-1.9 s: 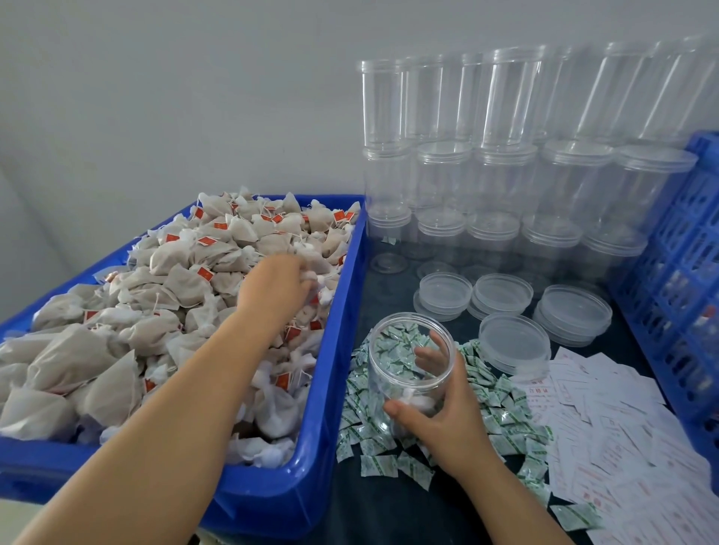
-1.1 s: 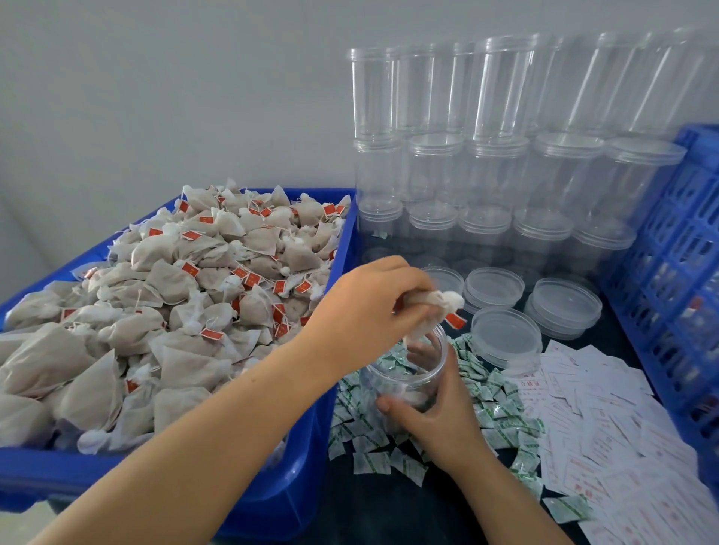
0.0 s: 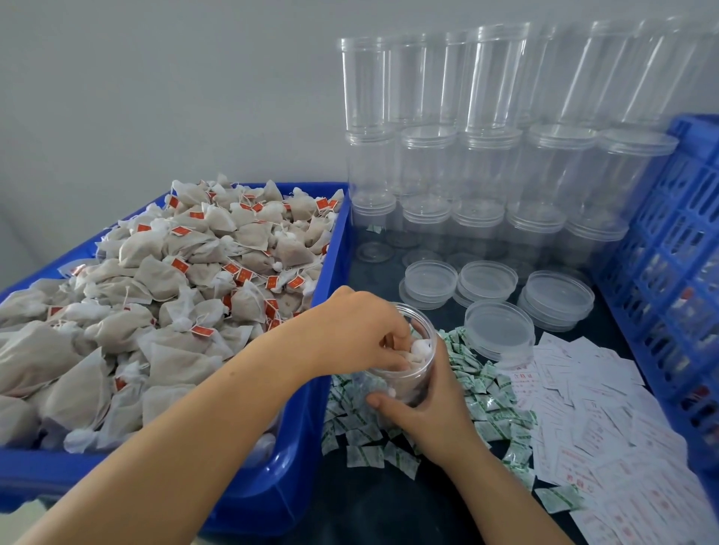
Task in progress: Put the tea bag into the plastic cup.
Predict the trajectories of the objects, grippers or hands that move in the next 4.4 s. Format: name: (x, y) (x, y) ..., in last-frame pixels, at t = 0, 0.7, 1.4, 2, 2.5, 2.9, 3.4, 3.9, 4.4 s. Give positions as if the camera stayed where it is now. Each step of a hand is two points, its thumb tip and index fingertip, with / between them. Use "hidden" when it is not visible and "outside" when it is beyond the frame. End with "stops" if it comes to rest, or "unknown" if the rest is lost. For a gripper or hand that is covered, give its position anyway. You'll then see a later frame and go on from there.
tea bag with red tag: (411, 354) (402, 382) hidden hidden hidden hidden hidden hidden hidden
tea bag with red tag: (247, 302) (247, 302) hidden hidden hidden (278, 299) (314, 249) (377, 262) (401, 327)
left hand: (410, 357)/(404, 354) (418, 347)/(384, 381) (339, 246)/(346, 249) (262, 312)/(256, 285) (254, 300)/(241, 285) (300, 284)/(262, 284) (332, 223)/(314, 234) (385, 267)/(378, 246) (413, 330)/(410, 310)

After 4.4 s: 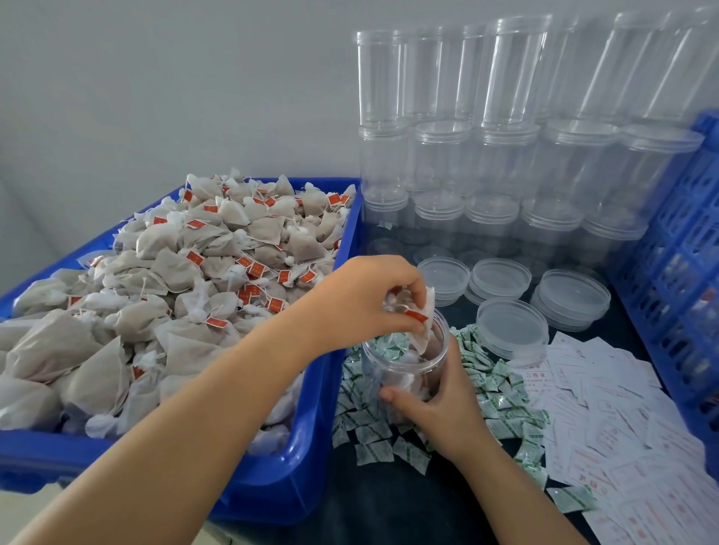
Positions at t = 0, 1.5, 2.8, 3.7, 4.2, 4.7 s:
tea bag with red tag: (417, 323) (407, 375) stops
tea bag with red tag: hidden hidden hidden hidden (235, 246) (245, 219)
left hand: (426, 326)/(423, 306) (419, 350)/(424, 361) (239, 291)/(224, 256) (231, 279)/(228, 264) (227, 279)/(229, 268) (271, 222)/(254, 229)

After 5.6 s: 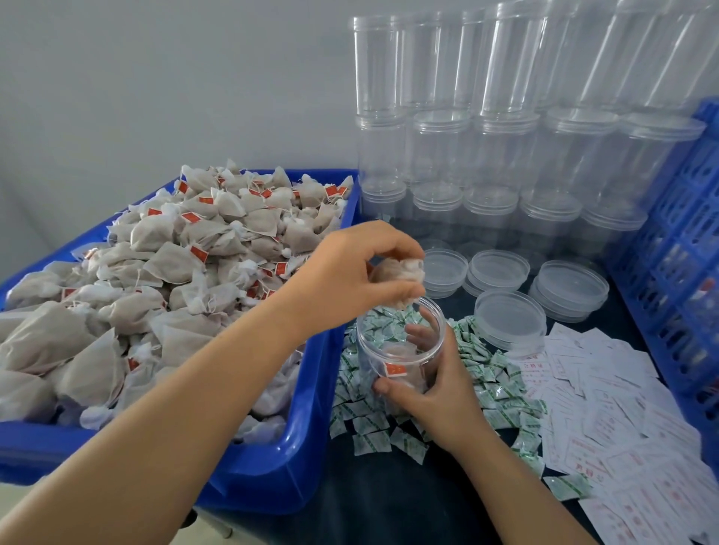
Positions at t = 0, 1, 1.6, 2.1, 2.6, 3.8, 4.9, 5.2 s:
tea bag with red tag: (399, 276) (413, 356) (408, 355) stops
tea bag with red tag: (299, 235) (299, 235) (299, 235) (299, 230) (299, 229) (330, 209) (403, 308) (397, 315)
left hand: (425, 285)/(426, 256) (424, 335)/(435, 324) (393, 260)/(395, 266) (312, 260)/(312, 234) (330, 252)/(318, 238) (350, 218)/(349, 195) (398, 309)/(410, 292) (405, 319)/(402, 308)

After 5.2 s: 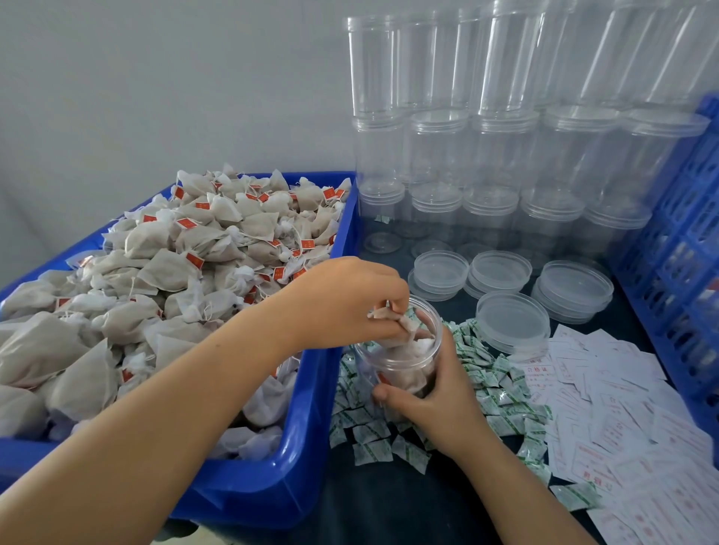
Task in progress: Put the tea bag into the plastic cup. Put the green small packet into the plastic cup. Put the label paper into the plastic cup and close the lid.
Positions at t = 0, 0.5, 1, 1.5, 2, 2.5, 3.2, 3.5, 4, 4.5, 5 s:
clear plastic cup: (399, 357) (400, 357) (402, 357) (408, 349) (479, 328) (487, 323) (464, 331) (464, 340) (449, 339) (461, 336) (585, 359)
tea bag with red tag: (404, 364) (405, 369) (407, 373) (415, 366) (483, 343) (492, 339) (472, 345) (470, 352) hidden hidden hidden
tea bag with red tag: (395, 321) (411, 332) (414, 334) (410, 326) (486, 297) (497, 293) (471, 302) (469, 317) (469, 314) (470, 310) (623, 334)
small green packet: hidden hidden hidden hidden hidden hidden (436, 239) (477, 312) (444, 339) (462, 335) (588, 359)
left hand: (404, 325)/(401, 313) (420, 330)/(399, 327) (425, 341)/(407, 350) (423, 264)/(418, 282) (438, 314)/(439, 312) (430, 314)/(428, 317) (436, 234)/(428, 226) (467, 301)/(476, 301) (442, 326)/(457, 338) (483, 272)/(490, 272) (488, 312)/(479, 319)
right hand: (369, 394)/(404, 308) (369, 392)/(406, 306) (368, 389)/(404, 306) (375, 385)/(418, 305) (443, 343)/(495, 285) (453, 343)/(512, 281) (437, 349)/(487, 288) (432, 356)/(481, 291) (412, 371)/(455, 295) (422, 359)/(473, 290) (546, 377)/(605, 297)

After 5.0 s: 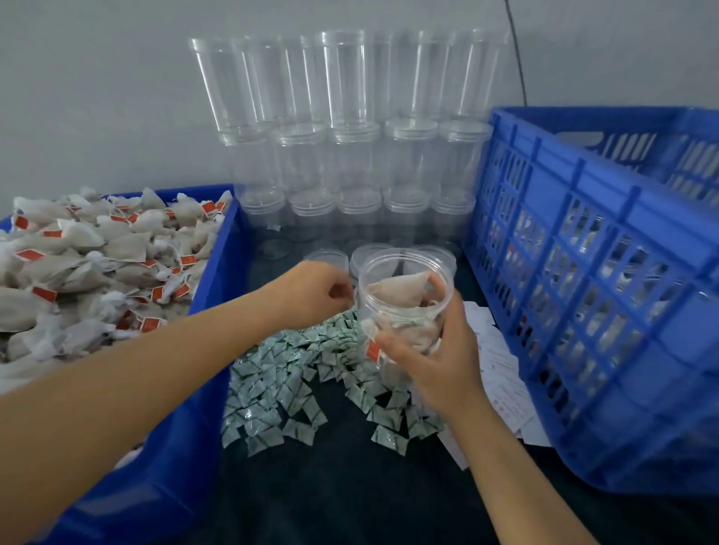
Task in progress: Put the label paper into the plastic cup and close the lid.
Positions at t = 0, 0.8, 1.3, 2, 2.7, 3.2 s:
clear plastic cup: (402, 316) (498, 376) (492, 375) (492, 376) (489, 377) (492, 385)
tea bag with red tag: (400, 290) (492, 354) (488, 355) (487, 355) (485, 356) (485, 365)
small green packet: (404, 316) (504, 383) (498, 383) stops
white label paper: hidden hidden hidden (449, 307) (449, 307) (497, 337)
left hand: (350, 295)/(346, 303) (436, 342)/(432, 341) (435, 333)/(435, 341) (438, 328)/(437, 331) (446, 296)/(440, 303) (497, 324)/(511, 316)
right hand: (373, 335)/(415, 267) (465, 411)/(507, 332) (461, 410)/(502, 340) (457, 411)/(504, 337) (457, 419)/(501, 340) (452, 414)/(500, 337)

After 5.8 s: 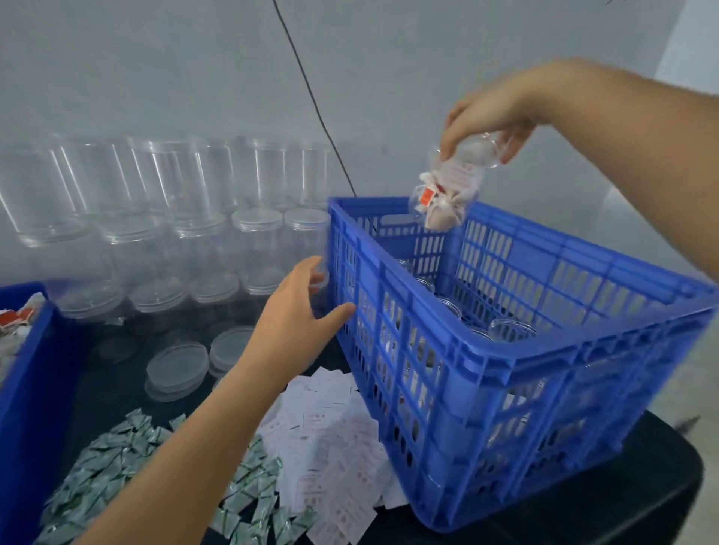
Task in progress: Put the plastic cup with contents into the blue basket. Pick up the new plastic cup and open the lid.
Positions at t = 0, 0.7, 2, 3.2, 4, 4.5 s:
clear plastic cup: (455, 182) (483, 310) hidden hidden hidden hidden
white label paper: (458, 178) (484, 317) hidden hidden hidden hidden
clear plastic cup with lid: (178, 182) (178, 182) (178, 182) (158, 312) (218, 396) (221, 389)
left hand: (354, 303)/(321, 252) (378, 300)/(363, 263) (150, 358)/(149, 326) (159, 371)/(116, 302) (193, 405)/(227, 380) (205, 429)/(203, 340)
right hand: (437, 160)/(448, 143) (469, 313)/(472, 284) (239, 139)/(253, 106) (152, 290)/(195, 278) (205, 384)/(188, 428) (222, 345)/(220, 369)

